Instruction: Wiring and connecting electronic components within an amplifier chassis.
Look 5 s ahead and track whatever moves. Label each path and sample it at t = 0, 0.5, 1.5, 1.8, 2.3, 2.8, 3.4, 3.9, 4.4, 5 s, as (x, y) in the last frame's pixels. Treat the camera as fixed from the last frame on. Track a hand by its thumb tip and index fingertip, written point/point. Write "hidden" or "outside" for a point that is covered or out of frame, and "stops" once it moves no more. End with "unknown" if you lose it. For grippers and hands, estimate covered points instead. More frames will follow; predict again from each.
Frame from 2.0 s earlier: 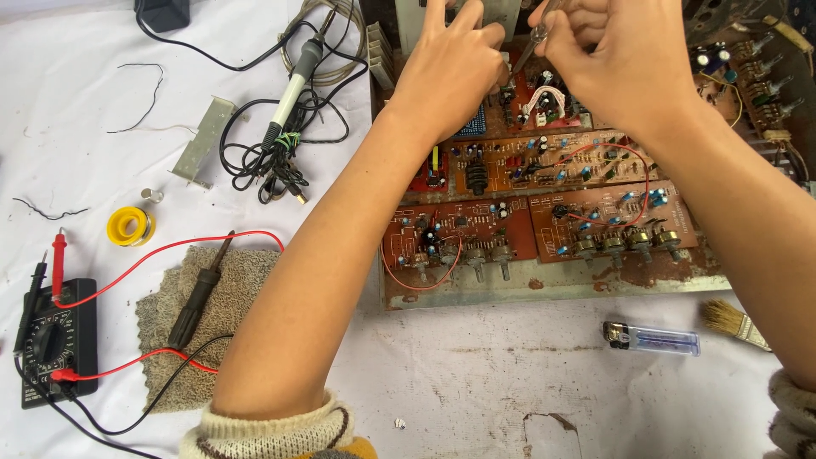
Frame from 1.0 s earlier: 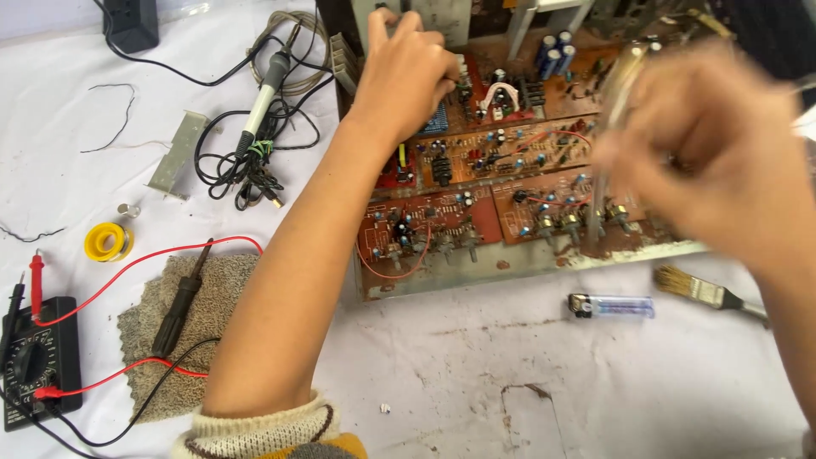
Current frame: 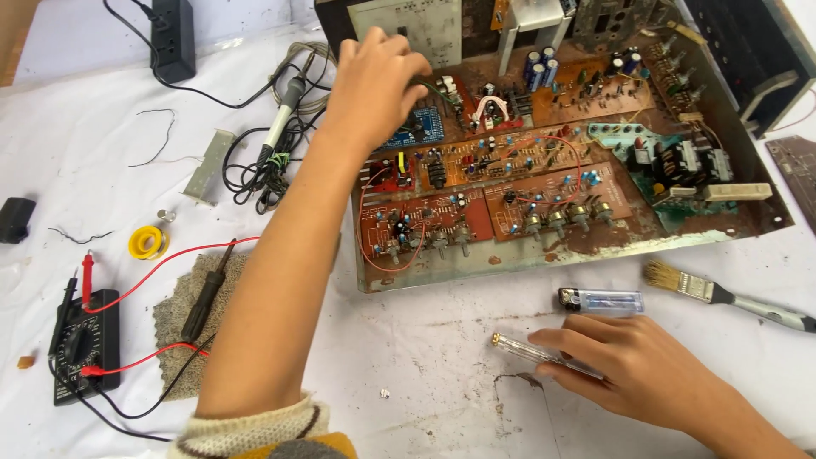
left hand: (425, 91)/(424, 72) (467, 102)/(457, 50) (444, 96)/(460, 91) (448, 92)/(459, 88) (451, 94)/(464, 85) (478, 59)/(427, 89) (418, 26)/outside (421, 83)/(417, 82) (479, 76)/(495, 72) (500, 99)/(513, 80)
right hand: (544, 368)/(533, 342) (565, 375)/(558, 360) (606, 379)/(596, 366) (612, 381)/(604, 370) (620, 377)/(605, 368) (640, 363)/(630, 363) (632, 349)/(619, 355) (625, 344)/(621, 349) (633, 350)/(627, 354) (646, 354)/(636, 355)

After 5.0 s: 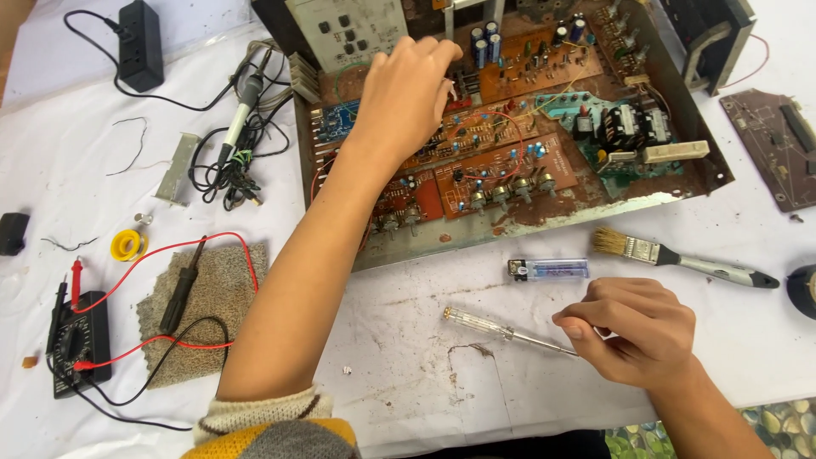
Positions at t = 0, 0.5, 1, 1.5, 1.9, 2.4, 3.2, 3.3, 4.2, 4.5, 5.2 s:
thin yellow wire: (570, 87) (570, 87) (557, 90) (545, 92) (549, 74) (557, 73) (490, 111) (508, 96) (564, 88) stops
left hand: (442, 82)/(453, 61) (399, 27)/(398, 79) (268, 30)/(296, 90) (179, 26)/(180, 20) (214, 48)/(216, 45) (341, 96)/(340, 96) (331, 136)/(331, 137) (333, 138)/(334, 140) (383, 118)/(383, 122) (384, 113)/(386, 118) (367, 125)/(367, 130)
right hand: (569, 318)/(567, 320) (565, 319)/(565, 325) (591, 282)/(581, 288) (571, 94)/(567, 77) (562, 69)/(562, 68) (515, 130)/(536, 147) (491, 109)/(506, 121) (505, 95)/(519, 103) (605, 142)/(620, 111) (608, 140)/(622, 116) (629, 114)/(635, 122)

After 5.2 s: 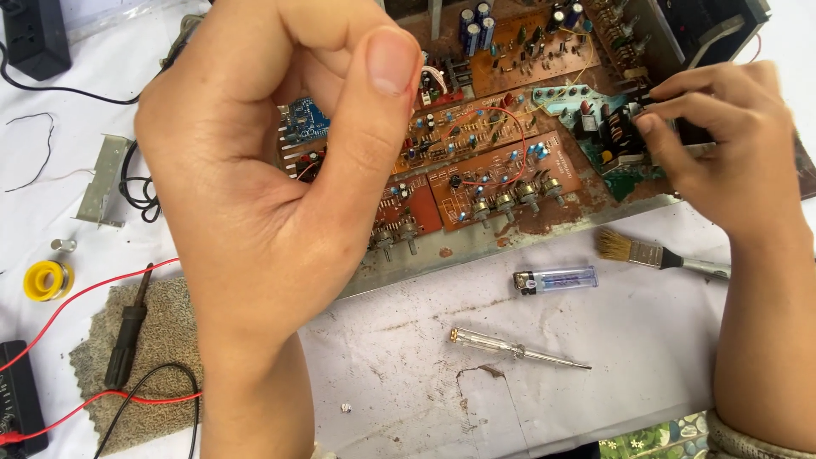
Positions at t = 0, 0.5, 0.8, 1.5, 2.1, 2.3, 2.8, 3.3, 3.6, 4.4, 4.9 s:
left hand: (344, 116)/(345, 123) (363, 106)/(364, 114) (373, 96)/(374, 105) (395, 53)/(394, 91) (550, 143)/(586, 146) (624, 94)/(654, 97) (615, 86)/(631, 96) (592, 77)/(604, 93) (591, 78)/(598, 93) (602, 70)/(609, 92) (593, 66)/(616, 77)
right hand: (644, 109)/(650, 118) (701, 76)/(691, 99) (792, 54)/(725, 75) (638, 131)/(656, 75) outside/(797, 57) (778, 94)/(755, 77) (792, 98)/(762, 84) (772, 109)/(732, 94) (766, 111)/(727, 93) (754, 111)/(712, 99) (758, 111)/(713, 98)

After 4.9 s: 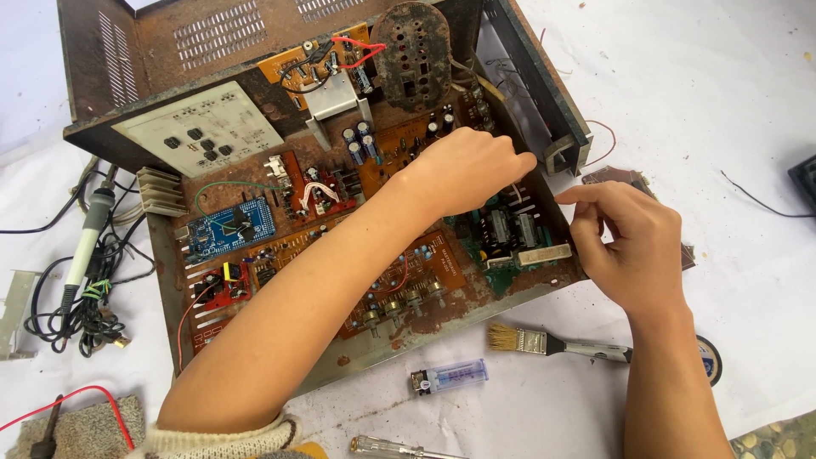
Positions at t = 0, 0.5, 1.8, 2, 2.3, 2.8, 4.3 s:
small black speaker: (806, 182) (806, 182) (806, 182) (806, 182) (806, 182) outside (773, 145)
left hand: (476, 164)/(496, 175) (484, 148)/(496, 163) (517, 176)/(493, 172) (497, 210)/(450, 231) (411, 401)/(420, 376) (278, 376)/(229, 301) (177, 289)/(191, 256)
right hand: (599, 218)/(561, 208) (598, 215)/(562, 209) (624, 216)/(585, 205) (594, 217)/(574, 204) outside/(770, 194) outside (525, 77)/(521, 71)

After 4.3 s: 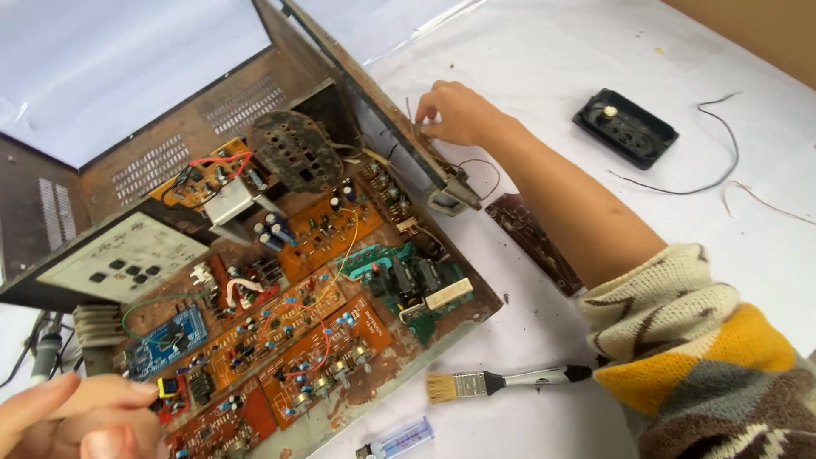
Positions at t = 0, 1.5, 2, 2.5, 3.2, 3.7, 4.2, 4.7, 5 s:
thin white wire: hidden hidden (409, 98) (397, 104) (501, 338) stops
thin reddish-brown wire: (495, 168) (495, 168) (495, 168) (495, 168) (495, 168) (465, 128) (519, 106) (527, 118) (527, 122)
left hand: (82, 409)/(100, 372) (141, 441)/(100, 398) outside/(82, 422) outside/(48, 451) outside outside outside/(212, 450) outside/(196, 448) outside
right hand: (423, 130)/(419, 126) (457, 115)/(445, 120) (464, 108)/(457, 97) (522, 21)/(511, 19) (505, 143)/(506, 115) (472, 142)/(481, 145) (511, 114)/(521, 135) (548, 94)/(556, 107) (657, 61)/(654, 75)

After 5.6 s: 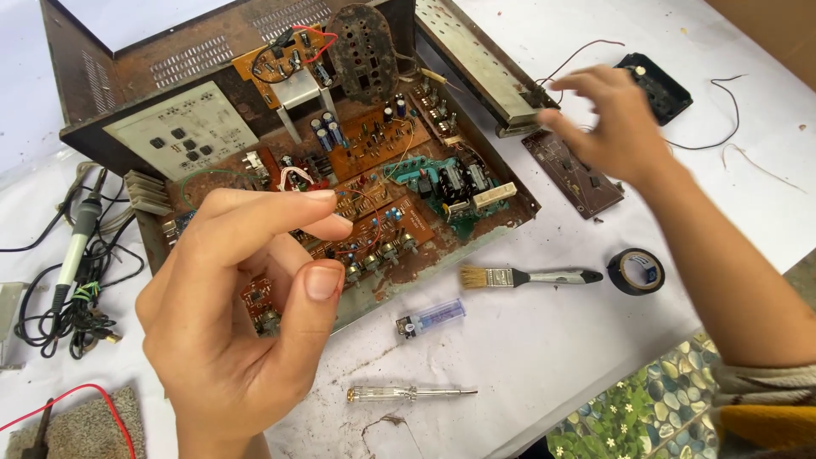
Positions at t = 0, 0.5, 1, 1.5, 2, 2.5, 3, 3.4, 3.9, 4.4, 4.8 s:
brown and green circuit board: (574, 175) (574, 175) (574, 175) (574, 175) (574, 175) (574, 175) (579, 175) (619, 162) (669, 154) (586, 218) (532, 267)
metal amplifier front panel: (478, 61) (463, 59) (469, 57) (486, 53) (458, 66) (471, 70) stops
left hand: (322, 256)/(315, 212) (324, 251)/(326, 207) (326, 257)/(330, 215) (330, 260)/(337, 214) (345, 254)/(348, 209) (350, 263)/(347, 220) (353, 260)/(346, 221) (341, 267)/(331, 217) (335, 283)/(335, 234) (433, 250)/(436, 227) (433, 257)/(444, 217)
right hand: (541, 118)/(551, 88) (485, 108)/(498, 103) (493, 121)/(500, 117) (516, 36)/(528, 68) (478, 79)/(517, 90) (617, 139)/(617, 140) (593, 200)/(618, 184) (657, 160)/(693, 111) (704, 122)/(713, 100) (650, 247)/(669, 269) (627, 293)/(613, 306)

